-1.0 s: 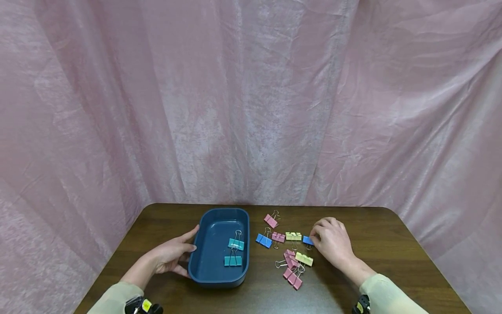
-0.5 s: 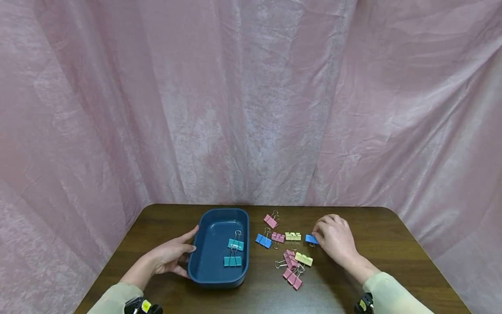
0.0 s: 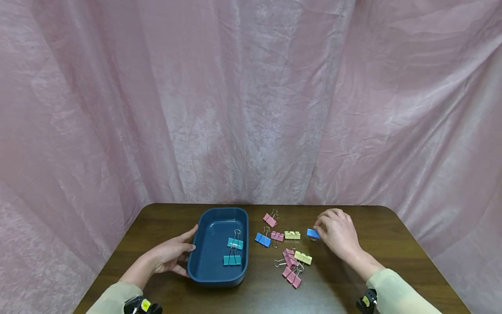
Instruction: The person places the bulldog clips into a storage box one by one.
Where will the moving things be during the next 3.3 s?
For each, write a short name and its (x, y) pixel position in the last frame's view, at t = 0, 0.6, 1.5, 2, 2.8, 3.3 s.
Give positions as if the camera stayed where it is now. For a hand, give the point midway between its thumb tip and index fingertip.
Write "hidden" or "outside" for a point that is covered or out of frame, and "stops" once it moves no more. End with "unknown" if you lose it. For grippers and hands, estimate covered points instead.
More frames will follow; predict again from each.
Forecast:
blue binder clip: (313, 233) (314, 228) (310, 223) (300, 220) (275, 219) (260, 221)
right hand: (314, 226) (314, 220) (309, 217) (300, 213) (275, 212) (260, 213)

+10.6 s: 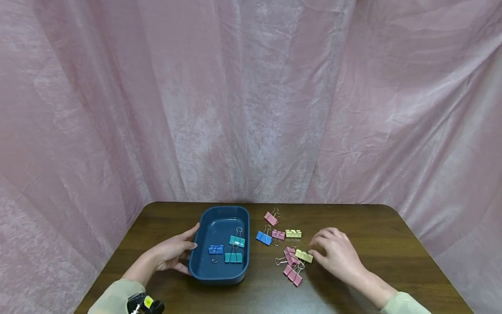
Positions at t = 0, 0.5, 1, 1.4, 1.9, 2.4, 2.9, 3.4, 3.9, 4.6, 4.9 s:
yellow binder clip: (304, 256) (304, 256) (304, 256) (304, 255) (305, 255) (308, 249) (308, 253) (309, 259) (306, 255) (307, 245) (305, 245)
pink binder clip: (293, 276) (293, 276) (293, 276) (293, 276) (297, 274) (304, 271) (309, 267) (310, 270) (308, 267) (307, 262) (307, 261)
right hand: (307, 248) (305, 251) (304, 252) (304, 251) (306, 246) (308, 240) (308, 242) (309, 247) (308, 247) (311, 239) (311, 239)

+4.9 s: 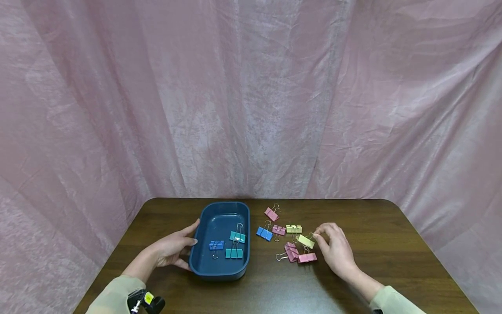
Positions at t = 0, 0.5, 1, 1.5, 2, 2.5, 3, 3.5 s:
yellow binder clip: (306, 242) (304, 245) (306, 244) (311, 230) (313, 220) (312, 210) (307, 203) (298, 198)
right hand: (312, 235) (312, 238) (314, 238) (317, 226) (320, 216) (320, 207) (315, 199) (306, 194)

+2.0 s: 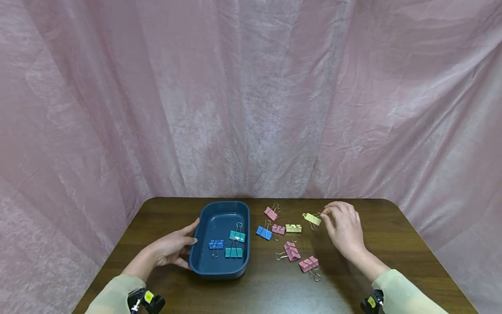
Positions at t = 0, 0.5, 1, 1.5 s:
yellow binder clip: (313, 219) (312, 209) (307, 203) (297, 198)
right hand: (320, 215) (319, 206) (314, 198) (305, 193)

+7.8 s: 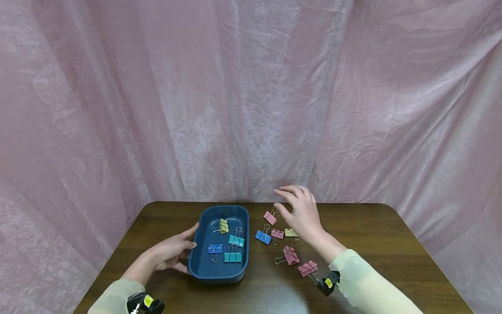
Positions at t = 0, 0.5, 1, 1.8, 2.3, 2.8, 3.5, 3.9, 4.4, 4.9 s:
right hand: (272, 197) (286, 202) (303, 209) (320, 227) (320, 240) (318, 258) (315, 271) stops

